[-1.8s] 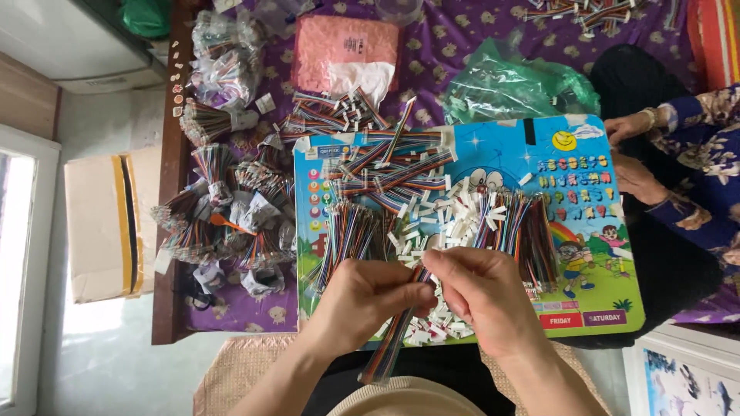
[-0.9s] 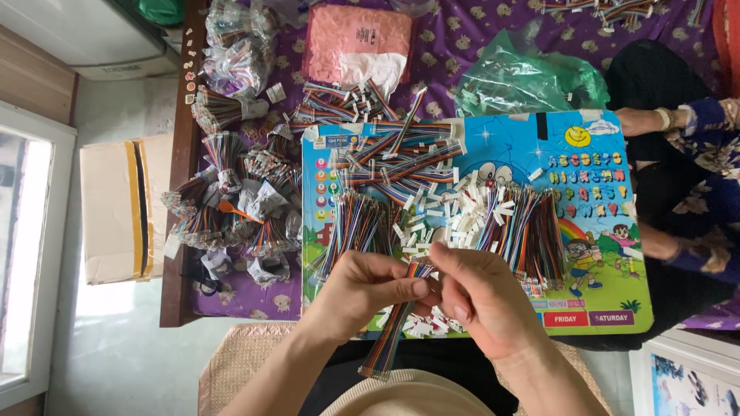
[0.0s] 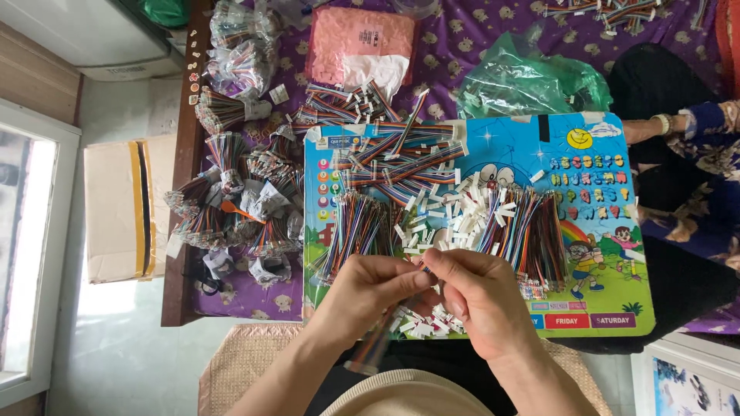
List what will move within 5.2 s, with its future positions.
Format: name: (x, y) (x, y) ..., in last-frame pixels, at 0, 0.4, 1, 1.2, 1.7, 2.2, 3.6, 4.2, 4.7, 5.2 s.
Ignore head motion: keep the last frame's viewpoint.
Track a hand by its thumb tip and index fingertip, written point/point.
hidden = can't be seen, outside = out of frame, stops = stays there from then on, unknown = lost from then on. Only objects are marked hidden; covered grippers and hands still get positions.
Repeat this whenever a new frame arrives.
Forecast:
multicolored ribbon cable: (391, 318) (375, 304) (377, 310) (380, 328) (381, 331) (388, 345) (367, 334) stops
white plastic connector: hidden hidden hidden hidden hidden (432, 302) (436, 315) stops
left hand: (429, 279)/(436, 293) (406, 274)/(416, 270) (412, 282)/(419, 288) (415, 309)/(420, 320) (420, 313)/(422, 325) (435, 333)/(437, 342) (420, 328)/(416, 341) (423, 325)/(418, 338) stops
right hand: (429, 258)/(423, 268) (442, 275)/(420, 251) (438, 289)/(422, 243) (434, 301)/(422, 253) (434, 308)/(418, 295) (440, 309)/(422, 273) (444, 318)/(434, 306) (446, 318)/(433, 309) (447, 319)/(437, 309) (444, 319)/(433, 313)

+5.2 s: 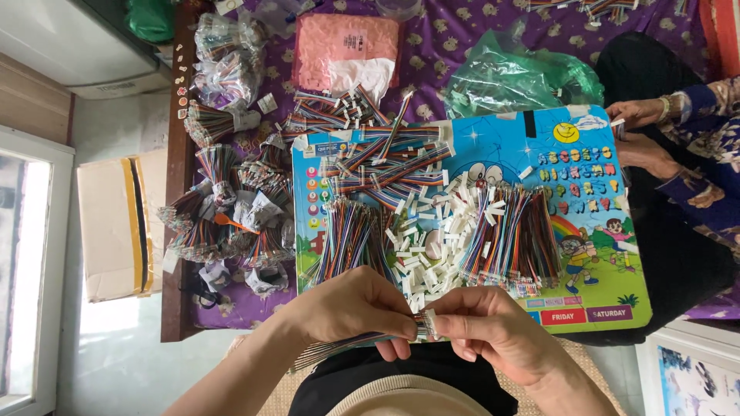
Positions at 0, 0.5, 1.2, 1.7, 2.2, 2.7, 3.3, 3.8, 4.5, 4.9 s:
right hand: (437, 324)/(426, 318) (434, 326)/(424, 319) (435, 320)/(430, 314) (433, 321)/(424, 314) (433, 324)/(421, 316) (434, 327)/(422, 317) (438, 326)/(427, 315) (434, 326)/(427, 318) (419, 320)/(419, 317) (422, 320)/(423, 319)

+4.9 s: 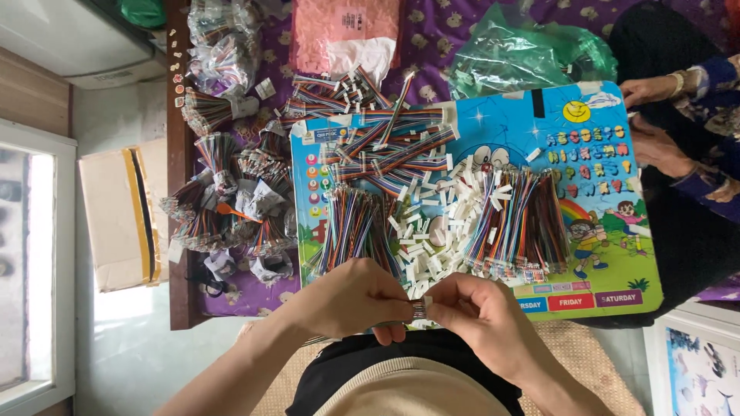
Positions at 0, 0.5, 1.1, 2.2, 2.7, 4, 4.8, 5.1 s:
multicolored ribbon cable: (358, 325) (358, 316) (365, 295) (383, 157) (383, 157) (383, 157) (383, 157) hidden
white plastic connector: (427, 306) (424, 299) (427, 274) (413, 129) (413, 129) (413, 129) (413, 129) hidden
handful of white plastic connectors: hidden hidden (426, 310) (420, 289) (436, 281) (451, 259) (453, 289) (457, 288)
multicolored ribbon cable: hidden hidden hidden hidden hidden (336, 230) (445, 224) (449, 231)
left hand: (412, 313)/(403, 336) (412, 302)/(401, 326) (423, 277)/(409, 300) (408, 303)/(389, 309) (426, 306)/(427, 288) (309, 249)/(304, 245) (399, 163)/(382, 138) (368, 126)/(374, 135)
right hand: (424, 310)/(425, 309) (428, 306)/(429, 299) (435, 280)/(431, 280) (418, 304)/(432, 264) (422, 316)/(437, 268) (450, 229)/(439, 240) (434, 265)/(428, 274) (435, 273)/(425, 281)

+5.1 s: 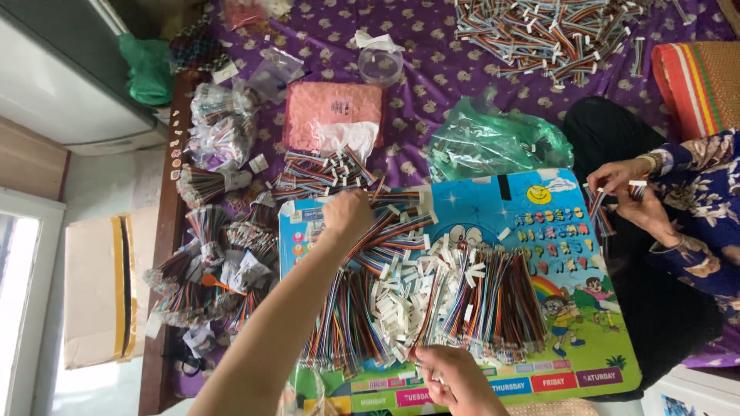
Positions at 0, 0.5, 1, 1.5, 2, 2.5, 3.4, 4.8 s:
bunch of ribbon cables with white connectors: (379, 222) (382, 223) (386, 219) (386, 207) (360, 166) (328, 172) stops
handful of white plastic connectors: (441, 372) (446, 368) (444, 368) hidden hidden hidden hidden (428, 410)
multicolored ribbon cable: (431, 310) (440, 299) (439, 298) (414, 313) (366, 284) (371, 283) (377, 322) outside
left hand: (353, 206)/(359, 214) (365, 270)/(377, 196) (362, 256)/(379, 186) (361, 234)/(367, 186) (330, 178)/(329, 172) (325, 172)/(319, 134) (388, 344)/(389, 358) (403, 405)/(407, 408)
right hand: (419, 354)/(410, 363) (429, 341)/(439, 364) (430, 342)/(422, 346) (409, 338)/(401, 351) (361, 327)/(369, 344) (375, 315)/(369, 323) (387, 377)/(389, 385) (410, 359)/(433, 415)

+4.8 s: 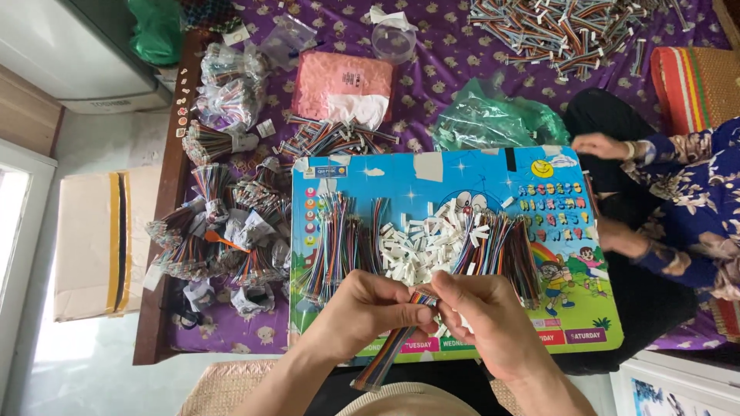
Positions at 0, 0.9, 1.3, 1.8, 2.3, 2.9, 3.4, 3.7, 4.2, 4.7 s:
handful of white plastic connectors: (453, 321) (465, 318) (453, 322) (471, 321) (472, 311) (471, 310) (466, 311) (464, 311) (461, 307) (454, 310)
multicolored ribbon cable: (394, 341) (389, 315) (386, 320) (372, 321) (368, 313) (365, 309) stops
white plastic connector: hidden hidden hidden (434, 301) (429, 306) (425, 310) (425, 311) (423, 312) (420, 307) (415, 310)
left hand: (431, 315)/(433, 321) (413, 297)/(421, 311) (416, 317)/(421, 329) (413, 328)/(416, 340) (413, 319)/(412, 332) (407, 318)/(408, 329) (408, 320)/(407, 332) (405, 320)/(404, 332) (406, 319)/(397, 333) (405, 318)/(398, 332)
right hand: (437, 280)/(455, 330) (449, 293)/(438, 287) (421, 303)/(415, 291) (437, 307)/(436, 307) (434, 311)/(429, 302) (433, 315)/(426, 307) (428, 316)/(426, 311) (428, 316)/(423, 311) (422, 313)/(418, 308) (416, 316)/(413, 315)

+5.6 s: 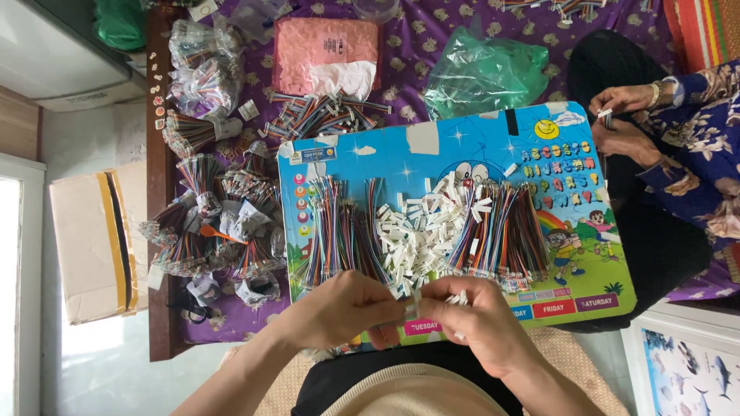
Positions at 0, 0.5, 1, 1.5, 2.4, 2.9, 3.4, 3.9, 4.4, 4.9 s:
handful of white plastic connectors: (458, 303) (450, 303) (445, 302) (457, 296) (417, 324) (426, 339) (432, 339) (450, 293) (453, 289) (458, 291)
white plastic connector: (416, 304) (412, 304) (406, 295) (397, 328) (397, 328) (397, 328) (397, 328) hidden hidden hidden
multicolored ribbon cable: hidden hidden hidden hidden (364, 244) (376, 259) (379, 265) (394, 318) stops
left hand: (405, 311)/(398, 337) (404, 302)/(389, 328) (397, 300)/(382, 313) (358, 275)/(348, 280) (378, 261)/(393, 264) (370, 230)/(383, 235) (373, 244)/(368, 260) (429, 285)/(429, 297) (423, 291)/(426, 299) (426, 292)/(433, 298)
right hand: (419, 311)/(417, 307) (416, 310)/(410, 300) (408, 299)/(405, 296) (454, 258)/(429, 285) (391, 303)/(396, 324) (399, 317)/(403, 339) (406, 312)/(422, 351) (422, 260)/(402, 260) (425, 258)/(434, 287) (432, 258)/(433, 268)

